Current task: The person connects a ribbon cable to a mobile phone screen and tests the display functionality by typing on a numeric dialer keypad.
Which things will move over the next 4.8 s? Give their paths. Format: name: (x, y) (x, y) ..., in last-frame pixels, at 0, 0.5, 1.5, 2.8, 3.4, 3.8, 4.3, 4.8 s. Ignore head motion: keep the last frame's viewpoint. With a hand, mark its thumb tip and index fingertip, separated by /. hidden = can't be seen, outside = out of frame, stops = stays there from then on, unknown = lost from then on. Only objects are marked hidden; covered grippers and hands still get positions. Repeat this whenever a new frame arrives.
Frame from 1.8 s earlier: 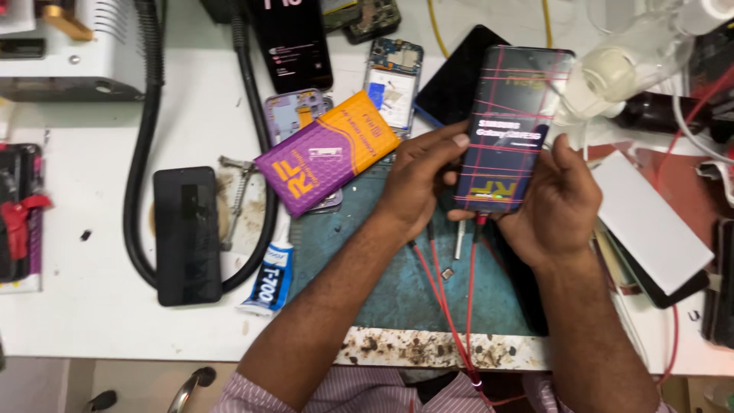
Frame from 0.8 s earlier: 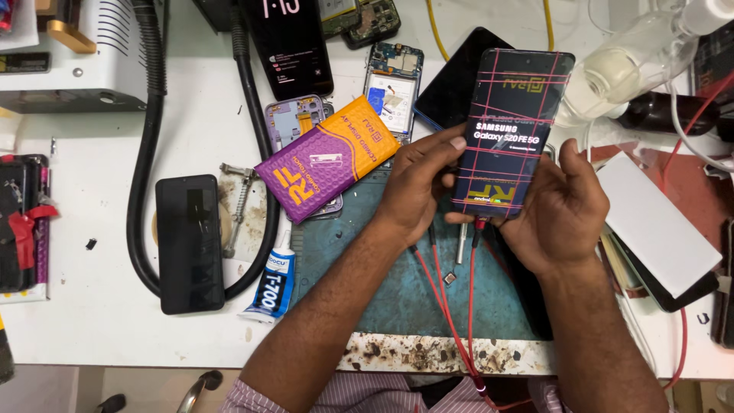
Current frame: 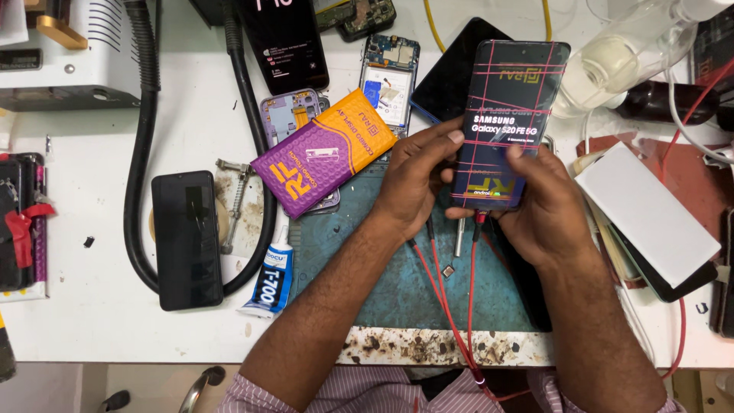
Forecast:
right hand: (513, 154)/(480, 136) (497, 176)/(479, 136) (538, 133)/(477, 124) (557, 131)/(483, 123) (556, 130)/(481, 126) (560, 122)/(487, 115) (557, 119)/(487, 119) (553, 118)/(487, 118)

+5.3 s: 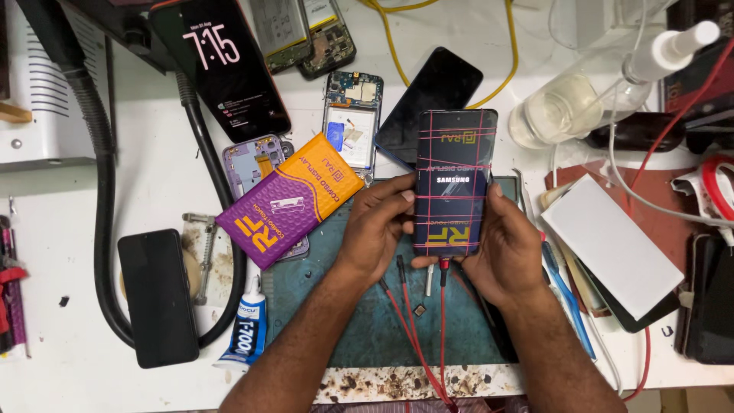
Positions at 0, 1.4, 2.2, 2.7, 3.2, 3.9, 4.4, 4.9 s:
right hand: (499, 184)/(435, 180) (496, 183)/(438, 174) (512, 206)/(428, 189) (508, 206)/(427, 187) (510, 198)/(430, 185) (511, 198)/(431, 183) (458, 230)/(436, 189) (457, 216)/(437, 189)

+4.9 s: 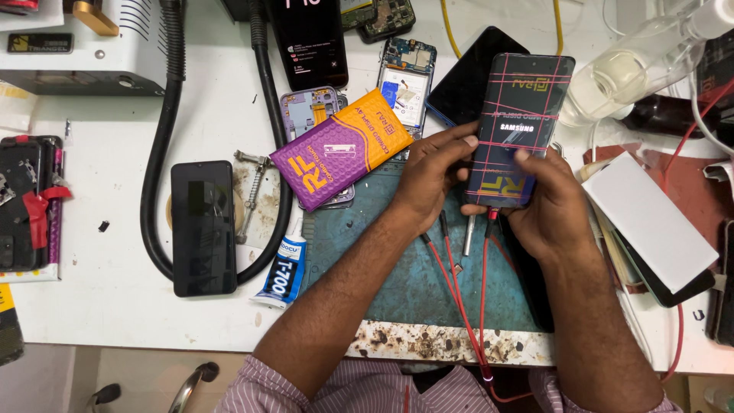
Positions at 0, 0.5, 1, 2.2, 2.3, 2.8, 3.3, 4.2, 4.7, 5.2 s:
right hand: (521, 154)/(498, 133) (518, 158)/(499, 132) (517, 157)/(495, 134) (523, 157)/(500, 135) (520, 156)/(498, 135) (526, 157)/(499, 134) (527, 154)/(495, 133) (581, 130)/(499, 126) (581, 131)/(502, 126) (576, 134)/(502, 127)

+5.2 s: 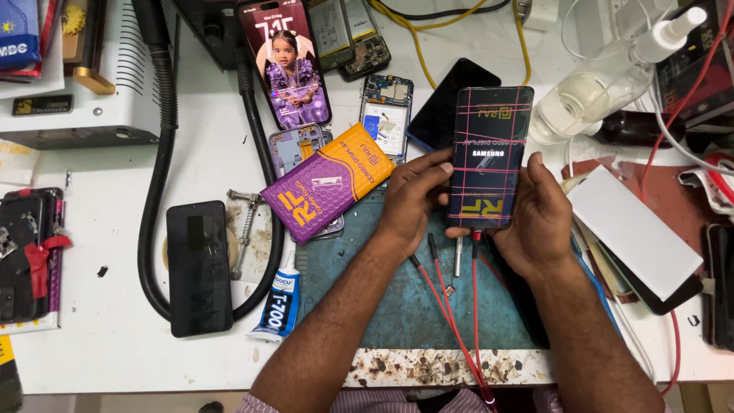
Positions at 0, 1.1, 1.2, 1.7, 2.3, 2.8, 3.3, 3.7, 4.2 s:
Samsung phone wrapped in pink bands: (489, 157) (481, 156) (479, 156) (475, 150) (474, 150) (476, 150) (476, 151) (480, 150) (484, 157)
left hand: (447, 169)/(462, 152) (446, 160)/(462, 144) (445, 160)/(461, 145) (437, 154)/(453, 138) (438, 156)/(452, 141) (438, 157)/(455, 142) (439, 157)/(455, 142) (440, 164)/(454, 148) (445, 167)/(459, 152)
right hand: (538, 154)/(473, 153) (510, 171)/(462, 157) (497, 196)/(461, 157) (473, 235)/(470, 148) (478, 231)/(467, 151) (471, 227)/(467, 152) (471, 209)/(467, 154) (491, 189)/(471, 153) (489, 184)/(469, 159)

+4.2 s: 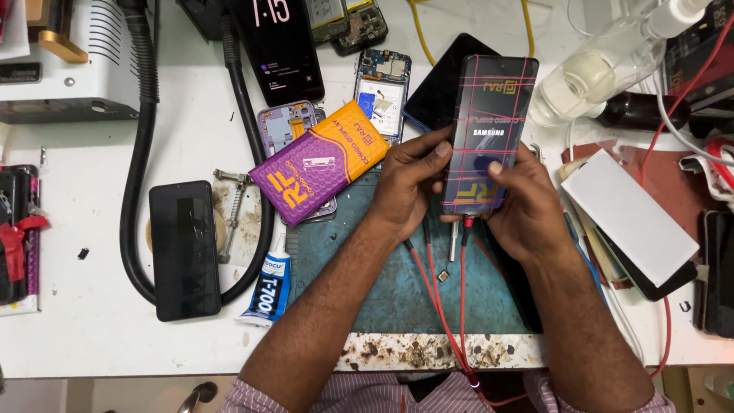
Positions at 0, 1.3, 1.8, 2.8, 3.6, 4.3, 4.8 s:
Samsung phone wrapped in pink bands: (489, 135) (493, 153) (471, 138) (474, 139) (489, 142) (486, 139) (477, 146)
left hand: (446, 146)/(461, 130) (471, 179)/(478, 143) (447, 148)/(450, 124) (463, 155)/(461, 125) (439, 144)/(457, 138) (476, 203)/(450, 91) (435, 125)/(419, 85)
right hand: (493, 165)/(473, 138) (490, 176)/(474, 166) (510, 155)/(461, 136) (482, 170)/(466, 141) (541, 138)/(462, 133) (534, 135)/(463, 132) (529, 138)/(451, 139)

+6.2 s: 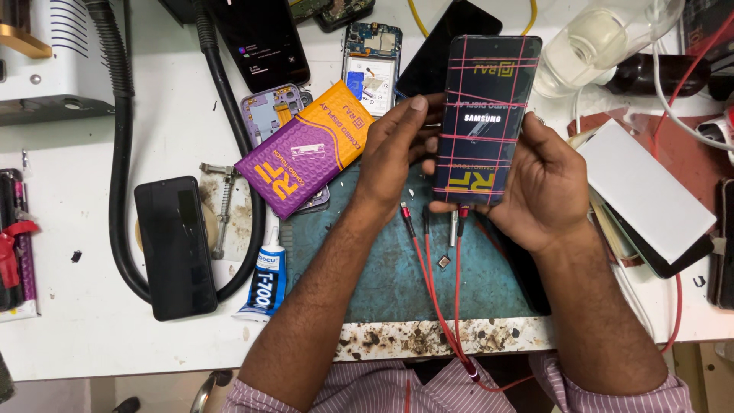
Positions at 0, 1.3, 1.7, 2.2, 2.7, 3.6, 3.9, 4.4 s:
Samsung phone wrapped in pink bands: (484, 122) (491, 122) (495, 125) (502, 124) (506, 124) (483, 121) (482, 122) (472, 129)
left hand: (416, 103)/(448, 99) (440, 126)/(450, 104) (440, 125)/(453, 111) (441, 125)/(453, 112) (440, 125)/(451, 114) (462, 161)/(464, 114) (472, 184)/(470, 116) (434, 115)/(464, 126)
right hand: (534, 111)/(452, 113) (553, 108)/(467, 106) (564, 102)/(477, 113) (567, 100)/(474, 118) (566, 103)/(470, 114) (546, 114)/(455, 118) (537, 114)/(451, 121) (524, 119)/(446, 124)

